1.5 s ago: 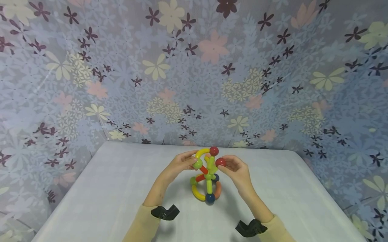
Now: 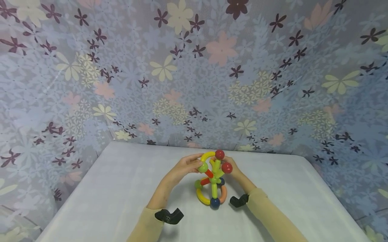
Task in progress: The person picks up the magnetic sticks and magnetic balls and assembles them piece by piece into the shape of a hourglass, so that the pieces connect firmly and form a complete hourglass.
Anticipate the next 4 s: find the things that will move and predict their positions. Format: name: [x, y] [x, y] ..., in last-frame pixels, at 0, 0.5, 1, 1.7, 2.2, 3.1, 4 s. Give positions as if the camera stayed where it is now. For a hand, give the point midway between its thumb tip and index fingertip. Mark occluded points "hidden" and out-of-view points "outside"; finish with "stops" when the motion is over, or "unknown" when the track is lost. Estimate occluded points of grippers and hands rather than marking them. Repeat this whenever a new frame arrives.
pink curved magnetic stick: [213, 159] [214, 160] [234, 162] [233, 157] stops

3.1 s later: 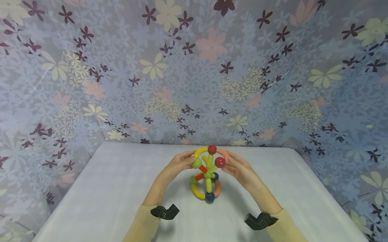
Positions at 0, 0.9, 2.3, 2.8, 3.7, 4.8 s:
red magnetic ball: [220, 162] [224, 169] [227, 168] stops
yellow curved magnetic stick: [206, 159] [206, 159] [206, 159] [206, 159] [230, 161] hidden
right hand: [231, 154] [229, 155] [221, 152] [213, 156] [232, 158] unknown

